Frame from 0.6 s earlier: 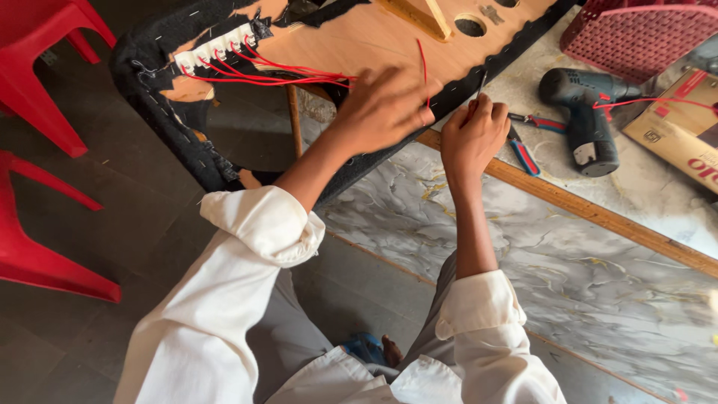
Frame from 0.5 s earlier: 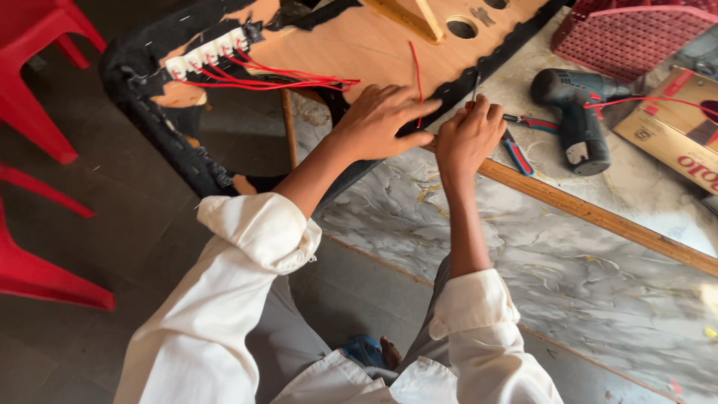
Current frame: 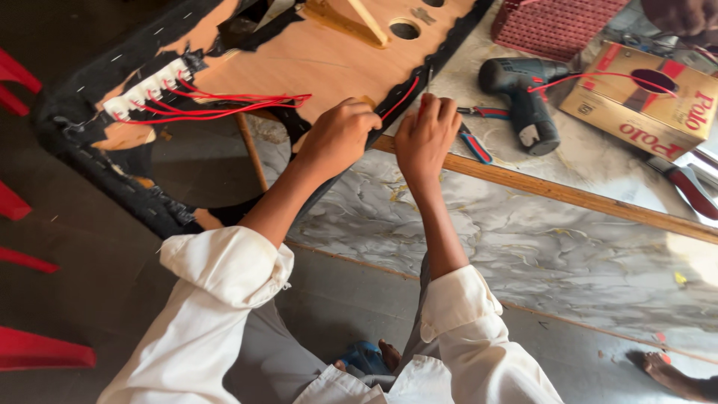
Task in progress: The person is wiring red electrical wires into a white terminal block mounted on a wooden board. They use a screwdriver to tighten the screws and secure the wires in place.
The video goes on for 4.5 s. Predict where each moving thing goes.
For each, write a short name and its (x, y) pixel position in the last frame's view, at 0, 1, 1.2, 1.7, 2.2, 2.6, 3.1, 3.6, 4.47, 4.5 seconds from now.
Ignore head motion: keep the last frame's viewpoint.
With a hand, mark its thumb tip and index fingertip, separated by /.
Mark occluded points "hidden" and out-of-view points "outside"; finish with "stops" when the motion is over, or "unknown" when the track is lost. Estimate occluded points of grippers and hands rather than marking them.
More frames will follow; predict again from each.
red-handled screwdriver: (427, 92) (422, 106) (409, 117) (403, 118) (414, 117) stops
short red wire: (401, 101) (389, 100) (388, 100) (400, 101) (409, 99) (422, 91) (509, 82) (515, 170) outside outside
red and blue wire cutters: (471, 126) (471, 126) (471, 126) (471, 126) (471, 126) (465, 119) (550, 198) (467, 324) hidden hidden
left hand: (365, 127)/(375, 128) (354, 129)/(362, 122) (361, 124)/(361, 119) (367, 124)/(371, 122) (372, 124)/(379, 115) (382, 123)/(398, 108) (477, 122)/(490, 108) (470, 200)/(477, 177) outside outside
right hand: (413, 115)/(423, 97) (423, 121)/(423, 103) (420, 122)/(421, 108) (420, 122)/(421, 107) (435, 136)/(455, 106) (462, 129)/(480, 110) (580, 203)/(587, 188) (479, 320)/(486, 318) (440, 258)/(456, 270) (441, 258)/(456, 270)

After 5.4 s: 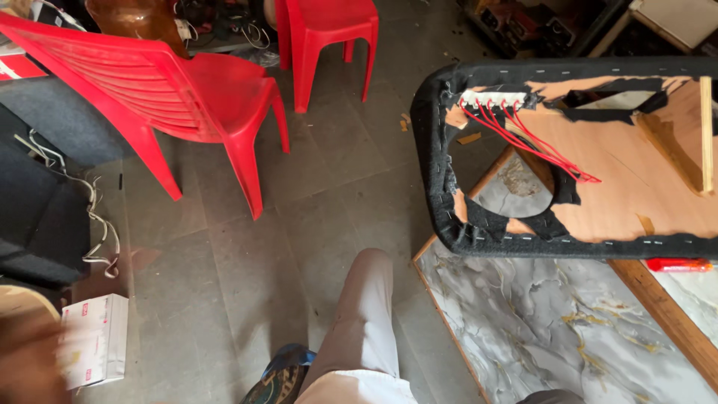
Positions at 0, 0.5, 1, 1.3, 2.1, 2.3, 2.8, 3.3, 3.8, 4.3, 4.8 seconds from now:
red and blue wire cutters: hidden hidden outside outside outside outside outside outside outside outside (708, 386)
long red wire: outside outside outside outside outside outside outside outside outside outside (586, 343)
left hand: (181, 331)/(186, 325) (156, 308)/(162, 301) outside outside outside outside outside outside (717, 251)/outside (679, 220)/(683, 217) (653, 265)/(649, 272)

